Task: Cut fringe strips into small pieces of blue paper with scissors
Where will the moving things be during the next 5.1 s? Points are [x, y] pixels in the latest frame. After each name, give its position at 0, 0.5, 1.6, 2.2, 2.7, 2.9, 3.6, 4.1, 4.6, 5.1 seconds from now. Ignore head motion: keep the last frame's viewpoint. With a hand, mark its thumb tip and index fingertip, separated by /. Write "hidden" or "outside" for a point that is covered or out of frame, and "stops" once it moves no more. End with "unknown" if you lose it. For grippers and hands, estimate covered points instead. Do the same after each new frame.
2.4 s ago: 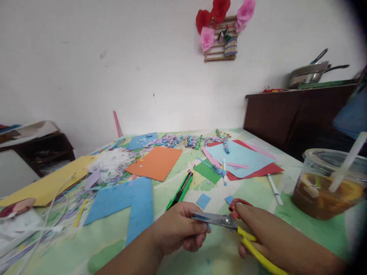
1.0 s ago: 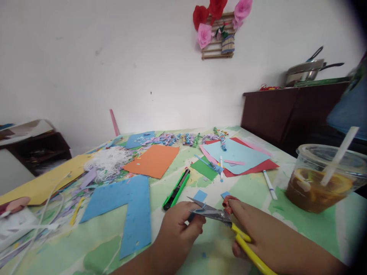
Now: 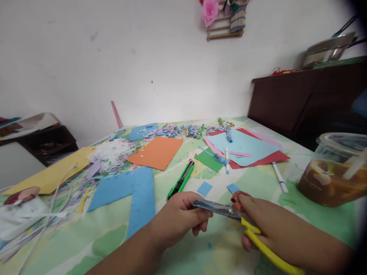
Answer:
left hand: [212, 214]/[209, 219] [212, 206]/[206, 214] [203, 212]/[207, 220] [209, 215]/[209, 224] [208, 210]/[204, 218] [205, 205]/[206, 215] [207, 215]/[207, 227] [207, 208]/[206, 216] [208, 201]/[211, 210] [204, 205]/[207, 217]
right hand: [246, 237]/[237, 217] [248, 237]/[234, 207] [243, 242]/[233, 214] [247, 235]/[236, 216] [250, 238]/[235, 210] [249, 234]/[235, 207] [247, 234]/[238, 220] [248, 236]/[236, 209] [243, 230]/[233, 208] [245, 232]/[235, 212]

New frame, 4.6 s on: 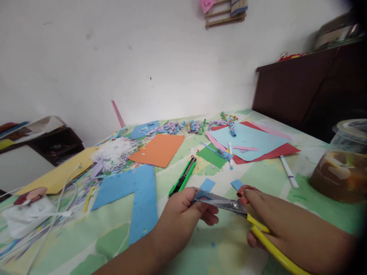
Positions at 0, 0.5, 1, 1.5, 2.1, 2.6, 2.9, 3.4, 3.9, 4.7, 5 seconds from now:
left hand: [210, 200]/[214, 209] [205, 204]/[209, 216] [211, 203]/[207, 223] [210, 202]/[206, 214] [208, 205]/[208, 219] [208, 205]/[205, 222] [213, 206]/[212, 216] [209, 203]/[209, 215] [212, 205]/[209, 223] [212, 203]/[211, 212] [211, 205]/[211, 217]
right hand: [248, 230]/[238, 205] [251, 231]/[240, 210] [255, 232]/[241, 212] [256, 232]/[241, 210] [256, 240]/[241, 217] [250, 230]/[240, 211] [253, 228]/[240, 211] [253, 231]/[238, 207] [255, 230]/[240, 211] [251, 229]/[241, 210] [252, 230]/[238, 206]

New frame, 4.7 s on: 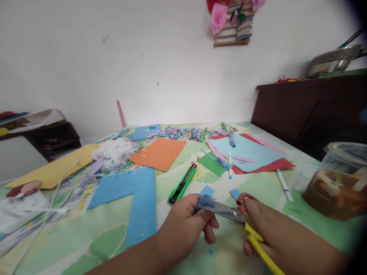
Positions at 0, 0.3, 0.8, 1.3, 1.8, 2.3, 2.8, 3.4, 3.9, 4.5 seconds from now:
yellow and red handled scissors: [243, 219] [244, 221] [244, 218] [244, 213] [244, 224] [246, 230] [248, 229] [245, 225] [247, 229] [247, 233]
small fringed blue paper piece: [205, 202] [206, 204] [204, 201] [195, 186] [208, 204] [211, 209] [209, 211] [207, 203] [209, 209] [212, 213]
left hand: [213, 208]/[213, 218] [213, 211]/[212, 222] [215, 207]/[211, 217] [200, 189]/[203, 199] [213, 209]/[220, 221] [212, 213]/[223, 225] [221, 215]/[207, 238] [208, 211]/[212, 226] [207, 218]/[216, 232] [209, 222]/[224, 230]
right hand: [248, 238]/[239, 219] [249, 239]/[237, 215] [249, 237]/[239, 221] [246, 234]/[235, 201] [251, 248]/[233, 214] [252, 254]/[240, 228] [253, 249]/[244, 233] [250, 247]/[233, 215] [251, 250]/[234, 219] [253, 258]/[234, 223]

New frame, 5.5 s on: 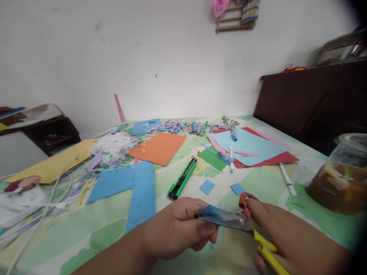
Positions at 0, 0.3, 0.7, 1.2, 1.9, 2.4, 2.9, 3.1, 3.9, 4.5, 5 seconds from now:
small fringed blue paper piece: [210, 213] [208, 206] [210, 205] [212, 208] [210, 221] [211, 205] [210, 210] [209, 218] [209, 203] [211, 213] [206, 207]
left hand: [221, 219]/[206, 243] [211, 215]/[203, 240] [211, 213]/[214, 229] [211, 216]/[221, 230] [223, 227]/[211, 246] [212, 215]/[204, 240] [220, 220]/[216, 239] [218, 226]/[212, 243] [207, 216]/[204, 240] [215, 224]/[217, 238] [216, 218]/[208, 237]
right hand: [254, 250]/[239, 217] [254, 246]/[237, 208] [251, 250]/[236, 220] [253, 251]/[238, 224] [260, 246]/[242, 227] [253, 246]/[238, 221] [252, 251]/[238, 227] [256, 250]/[239, 230] [249, 249]/[237, 223] [255, 246]/[240, 228] [253, 250]/[237, 220]

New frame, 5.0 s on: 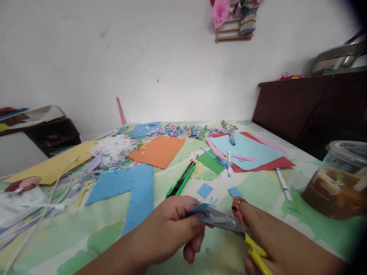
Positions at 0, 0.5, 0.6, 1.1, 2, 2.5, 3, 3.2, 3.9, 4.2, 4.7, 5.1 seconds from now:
yellow and red handled scissors: [243, 231] [241, 230] [240, 230] [241, 233] [239, 223] [234, 221] [233, 227] [235, 227] [237, 231] [236, 233] [233, 220] [216, 249]
small fringed blue paper piece: [203, 209] [204, 205] [205, 206] [208, 212] [203, 206] [204, 198] [205, 201] [207, 203] [207, 211] [204, 217] [202, 196] [177, 205]
left hand: [212, 219]/[205, 238] [201, 219]/[204, 240] [201, 220]/[205, 242] [211, 221]/[210, 243] [211, 218]/[211, 228] [205, 206]/[201, 222] [204, 211]/[208, 227] [203, 213]/[206, 234] [204, 224]/[210, 238] [205, 235]/[200, 246] [205, 200]/[203, 214] [175, 214]/[168, 243]
right hand: [249, 254]/[233, 224] [245, 254]/[235, 225] [244, 254]/[235, 224] [245, 253]/[235, 229] [247, 246]/[232, 217] [235, 245]/[225, 206] [233, 255]/[222, 208] [236, 257]/[225, 211] [234, 261]/[224, 216] [231, 256]/[222, 224] [230, 243]/[223, 214] outside/[202, 239]

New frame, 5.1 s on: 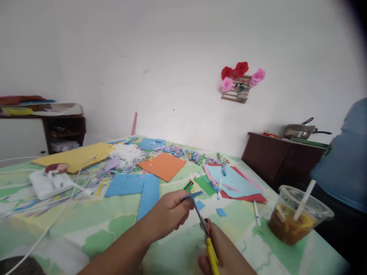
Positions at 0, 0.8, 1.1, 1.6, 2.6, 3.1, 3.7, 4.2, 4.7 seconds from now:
yellow and red handled scissors: [207, 235] outside outside outside outside outside outside [214, 233] [216, 213]
small fringed blue paper piece: [194, 196] [179, 230] [185, 241] [185, 248] [189, 239] [182, 243] [184, 225] [196, 203] [197, 193]
left hand: [193, 200]/[188, 213] [167, 236]/[154, 263] [173, 247]/[160, 273] [176, 253]/outside [181, 248]/[177, 271] [179, 251]/outside [184, 231]/[173, 253] [193, 207]/[186, 221] [198, 198]/[193, 204]
right hand: [201, 258]/[199, 228] outside outside outside/[174, 267] outside/[182, 273] unknown

